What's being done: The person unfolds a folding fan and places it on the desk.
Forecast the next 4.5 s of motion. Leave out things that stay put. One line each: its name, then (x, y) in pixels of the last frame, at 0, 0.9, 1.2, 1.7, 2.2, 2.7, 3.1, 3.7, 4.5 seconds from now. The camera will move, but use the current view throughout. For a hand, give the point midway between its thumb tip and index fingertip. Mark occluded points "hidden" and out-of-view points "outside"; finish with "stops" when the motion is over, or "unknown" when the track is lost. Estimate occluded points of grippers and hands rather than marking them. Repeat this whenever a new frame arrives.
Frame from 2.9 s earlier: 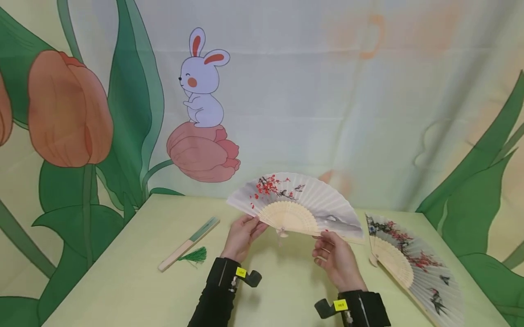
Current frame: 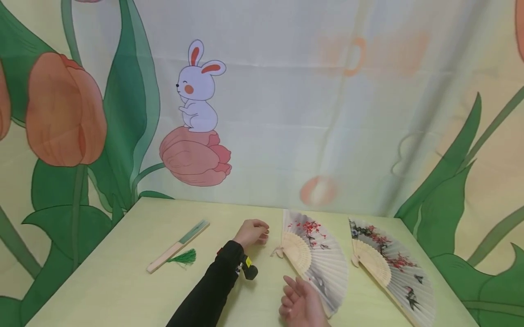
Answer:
green folding fan with tassel: (178, 245) (181, 243) (180, 244) (179, 246) (184, 241) (216, 233) (233, 231) (254, 225) (271, 226)
left hand: (266, 226) (194, 234) (183, 240) (173, 251) (185, 243) (213, 235) (227, 233) (255, 220) (270, 225)
right hand: (287, 273) (267, 238) (254, 231) (236, 233) (216, 246) (218, 241) (228, 235) (254, 221) (271, 222)

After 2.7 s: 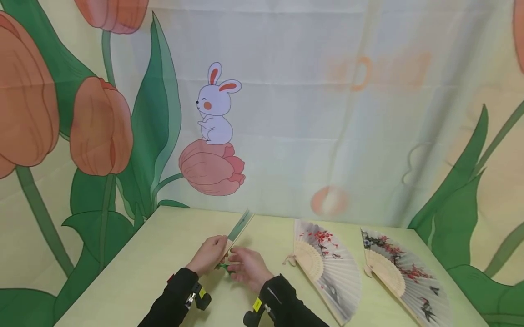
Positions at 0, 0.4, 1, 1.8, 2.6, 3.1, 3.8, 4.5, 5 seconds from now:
green folding fan with tassel: (231, 239) (246, 237) (267, 231) (283, 233) stops
left hand: (228, 240) (241, 239) (267, 226) (282, 232) (279, 234) (280, 232) (276, 231) stops
right hand: (232, 246) (242, 240) (266, 227) (283, 229) (283, 232) (286, 230) (289, 230) stops

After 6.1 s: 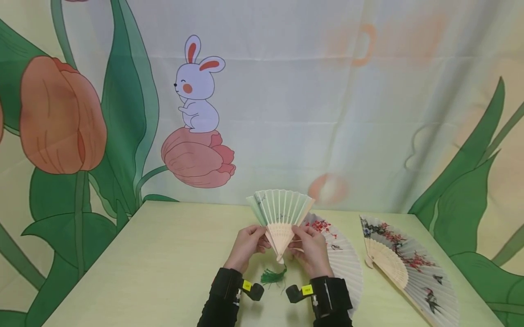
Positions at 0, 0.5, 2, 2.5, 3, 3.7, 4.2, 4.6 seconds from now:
left hand: (267, 229) (266, 228) (262, 226) (261, 226) (261, 225) stops

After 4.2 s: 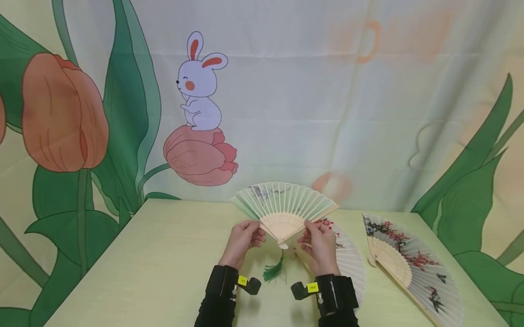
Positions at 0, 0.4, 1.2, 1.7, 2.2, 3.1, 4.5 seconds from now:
green folding fan with tassel: (284, 212) (284, 211) (283, 209) (284, 207) (277, 207) (250, 211) hidden
left hand: (261, 224) (260, 223) (257, 222) (256, 221) (249, 221) (225, 220) unknown
right hand: (304, 222) (306, 222) (307, 221) (313, 221) (317, 221) (304, 230) unknown

